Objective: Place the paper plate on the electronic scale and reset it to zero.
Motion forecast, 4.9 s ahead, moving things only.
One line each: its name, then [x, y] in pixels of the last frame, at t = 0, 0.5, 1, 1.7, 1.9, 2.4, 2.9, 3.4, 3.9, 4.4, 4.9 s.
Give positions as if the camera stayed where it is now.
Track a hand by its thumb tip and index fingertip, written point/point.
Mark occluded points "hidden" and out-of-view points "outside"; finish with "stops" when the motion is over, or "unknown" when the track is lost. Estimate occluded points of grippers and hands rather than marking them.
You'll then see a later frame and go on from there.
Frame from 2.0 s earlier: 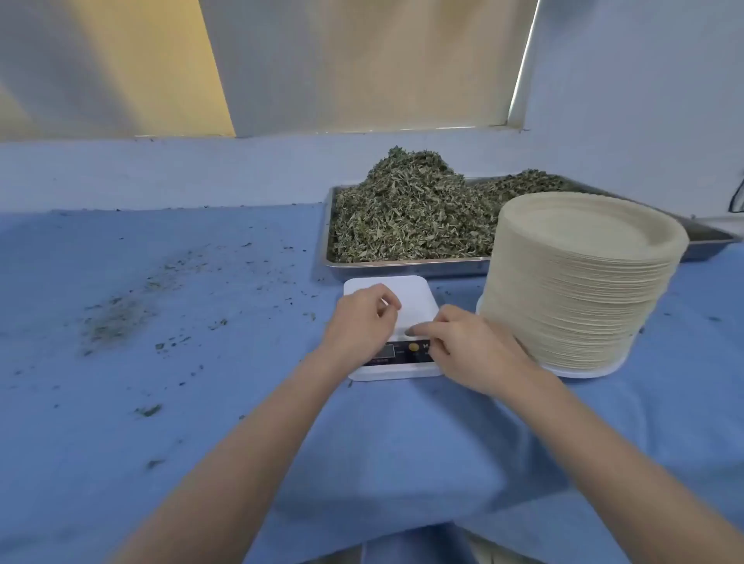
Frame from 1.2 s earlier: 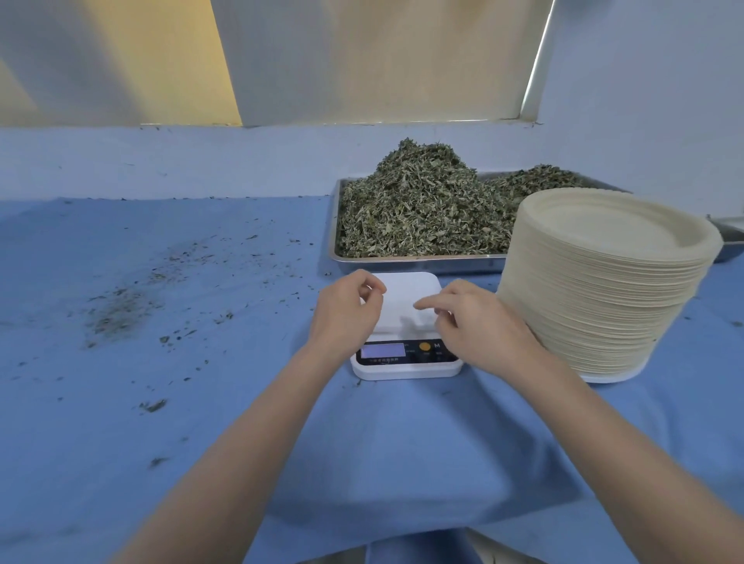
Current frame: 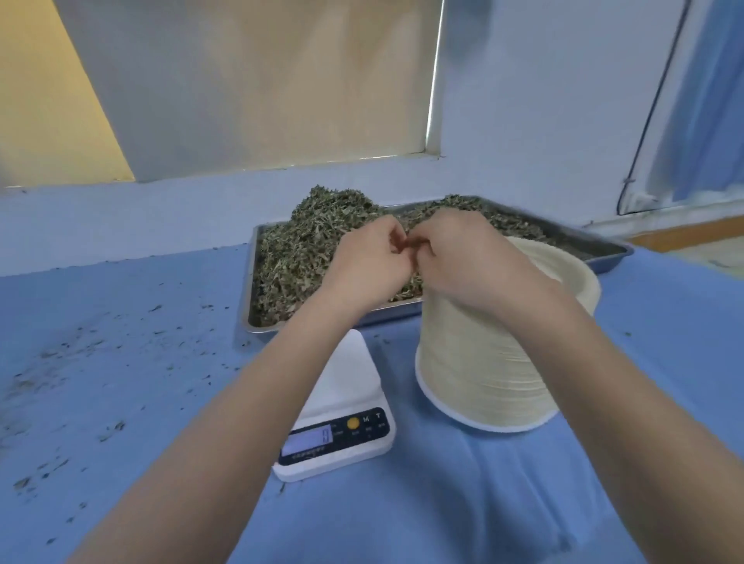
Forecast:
beige paper plate: [523, 276] [508, 274] [507, 266] [329, 275] [306, 328] [319, 367] stops
left hand: [410, 245]/[409, 247] [438, 256]/[457, 249] [440, 225]/[451, 216] [288, 241]/[274, 248] [264, 297]/[263, 300] [282, 326]/[276, 322] [292, 305]/[296, 299] [320, 323]/[326, 317] [327, 332]/[336, 329] [321, 331]/[333, 328] [308, 320]/[320, 317]
right hand: [426, 246]/[410, 253] [509, 248]/[504, 237] [521, 230]/[515, 222] [379, 231]/[375, 237] [353, 286]/[348, 296] [346, 313]/[350, 304] [321, 294]/[330, 282] [358, 353]/[353, 308] [380, 409]/[394, 334] [373, 398]/[393, 327] [327, 329]/[324, 286]

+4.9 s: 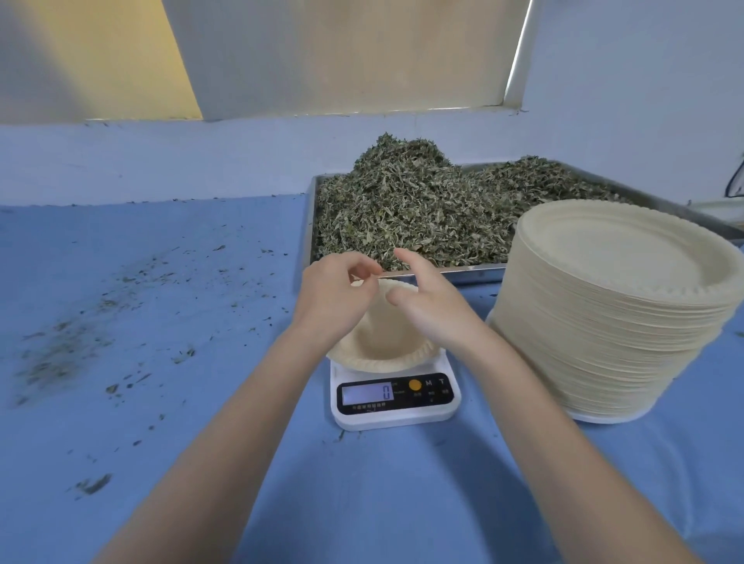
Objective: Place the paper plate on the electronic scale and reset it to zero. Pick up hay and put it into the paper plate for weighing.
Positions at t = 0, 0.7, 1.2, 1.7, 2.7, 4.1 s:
handful of dried green hay: hidden [368, 248] [362, 240] [364, 207] [380, 324] [379, 329]
left hand: [371, 274]/[385, 273] [362, 263]/[365, 226] [355, 255]/[353, 213] [358, 224]/[347, 186] [357, 287]/[372, 255] [330, 264]/[360, 242]
right hand: [392, 286]/[390, 240] [359, 274]/[375, 243] [359, 246]/[355, 224] [363, 207]/[367, 183] [367, 306]/[368, 273] [355, 289]/[355, 272]

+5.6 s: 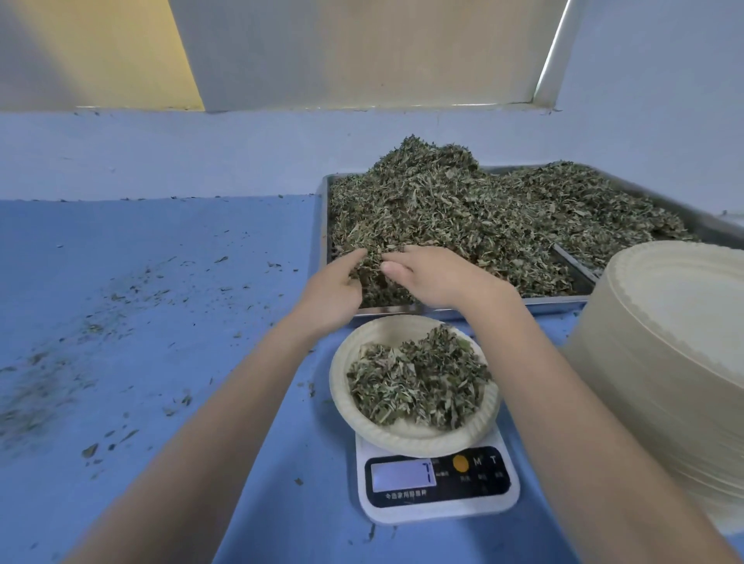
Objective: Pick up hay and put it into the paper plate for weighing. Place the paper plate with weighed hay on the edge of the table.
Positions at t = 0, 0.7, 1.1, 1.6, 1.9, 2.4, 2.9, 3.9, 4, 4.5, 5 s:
beige paper plate: [415, 385] [399, 365] [251, 266] [244, 205] [265, 205] [285, 193] [292, 199] stops
beige paper plate: [695, 312] [695, 312] [695, 312] hidden hidden hidden hidden [723, 312] [724, 311] [711, 300] [524, 247]
handful of dried green hay: [416, 380] [403, 359] [258, 263] [247, 206] [266, 206] [282, 192] [291, 196] stops
left hand: [355, 275]/[367, 241] [326, 338]/[321, 302] [167, 264]/[166, 231] [207, 209]/[215, 207] [251, 224]/[256, 218] [267, 212]/[266, 206] [239, 226]/[247, 221] [601, 277]/[631, 262] [594, 273]/[623, 259] [592, 240]/[632, 229] [446, 207]/[449, 211]
right hand: [382, 262]/[379, 254] [481, 294]/[467, 282] [320, 255]/[315, 270] [274, 222]/[275, 223] [283, 226]/[278, 218] [292, 186]/[293, 192] [263, 199]/[250, 192] outside outside [707, 244]/[707, 224] [582, 196]/[587, 205]

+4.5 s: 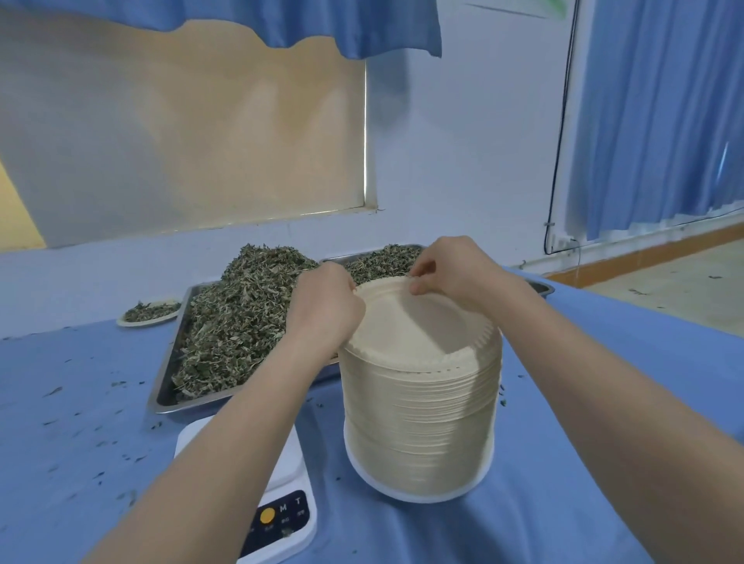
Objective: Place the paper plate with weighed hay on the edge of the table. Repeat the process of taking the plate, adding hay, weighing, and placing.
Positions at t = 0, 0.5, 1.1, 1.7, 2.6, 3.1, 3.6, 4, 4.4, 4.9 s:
beige paper plate: [416, 324] [279, 315] [235, 426] [238, 438] [238, 438] [238, 437] [236, 438] [232, 443] stops
left hand: [336, 301]/[352, 289] [219, 298]/[226, 300] [183, 394]/[186, 390] [162, 386]/[169, 386] [189, 387]/[199, 381] [183, 410]/[161, 393] [177, 415]/[154, 397] [157, 415]/[130, 407] [172, 417]/[136, 408] [162, 418]/[132, 408]
right hand: [406, 290]/[409, 277] [318, 273]/[320, 279] [283, 374]/[270, 379] [262, 360]/[272, 359] [245, 378]/[262, 350] [269, 392]/[290, 369] [273, 390]/[289, 368] [287, 383]/[273, 378] [288, 385]/[286, 367] [294, 378]/[314, 369]

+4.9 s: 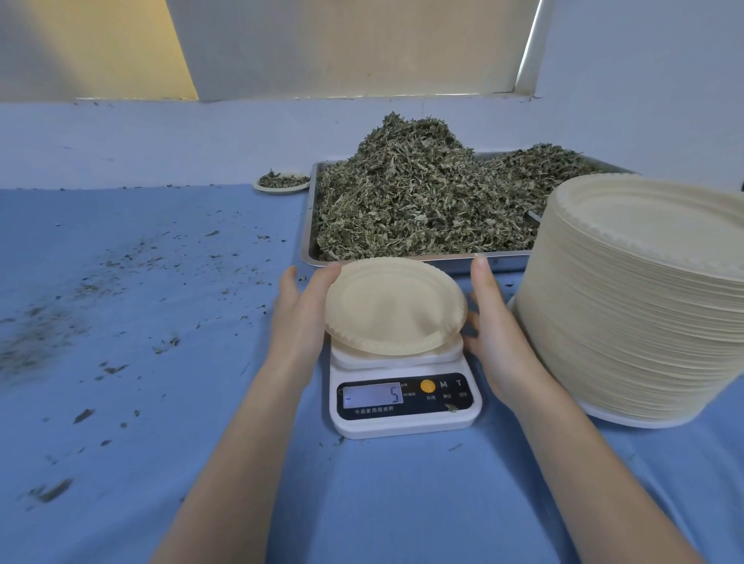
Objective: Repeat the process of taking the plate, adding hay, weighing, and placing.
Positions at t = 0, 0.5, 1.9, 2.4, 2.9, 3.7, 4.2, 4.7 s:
handful of dried green hay: hidden hidden hidden [362, 235] [360, 222] [381, 307] stops
left hand: [339, 262]/[296, 253] [337, 266]/[297, 257] [368, 238]/[352, 208] [345, 231]/[352, 212] [346, 231]/[358, 210] [362, 267]/[371, 227] [368, 235]/[387, 219] [373, 239]/[389, 227]
right hand: [474, 253]/[470, 256] [458, 272]/[442, 271] [413, 237]/[431, 207] [370, 230]/[372, 222] [352, 230]/[352, 207] [372, 276]/[366, 237] [363, 241]/[368, 224] [366, 245]/[374, 236]

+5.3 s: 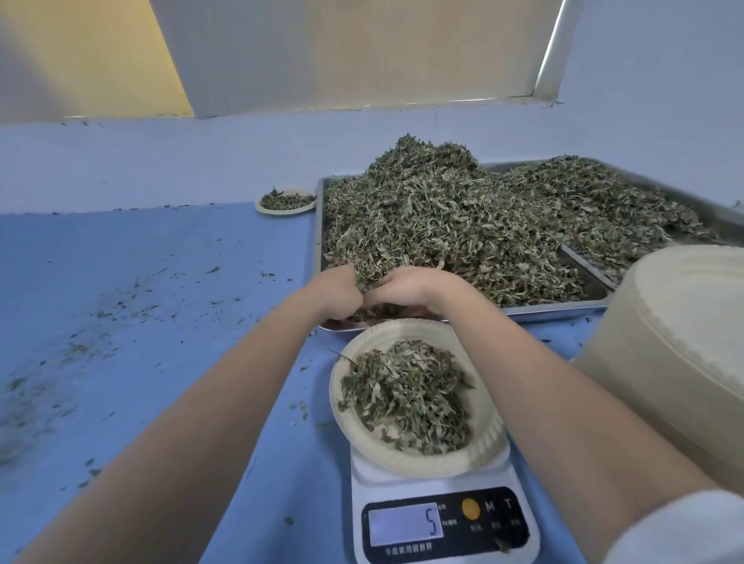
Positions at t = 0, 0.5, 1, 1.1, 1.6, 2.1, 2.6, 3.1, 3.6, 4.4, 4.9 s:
small clump of dried green hay: [370, 300] [381, 256] [405, 338] [421, 361] stops
pinch of dried green hay: hidden hidden hidden hidden hidden hidden hidden [401, 296] [386, 295] [426, 319] [424, 339]
left hand: [346, 294]/[358, 287] [356, 260]/[364, 233] [370, 316]/[403, 301] [371, 328]/[401, 306] [359, 310]/[384, 281] [344, 318]/[354, 293] [341, 328]/[340, 309] [321, 326]/[320, 312] [303, 318]/[300, 304] [309, 333]/[315, 313] [318, 341]/[323, 322]
right hand: [353, 309]/[374, 303] [391, 255]/[383, 240] [403, 330]/[401, 314] [406, 315]/[403, 316] [444, 281]/[434, 283] [417, 309]/[412, 290] [436, 304]/[422, 292] [384, 286]/[387, 281] [381, 298]/[373, 294] [418, 317]/[406, 287] [432, 289]/[437, 257]

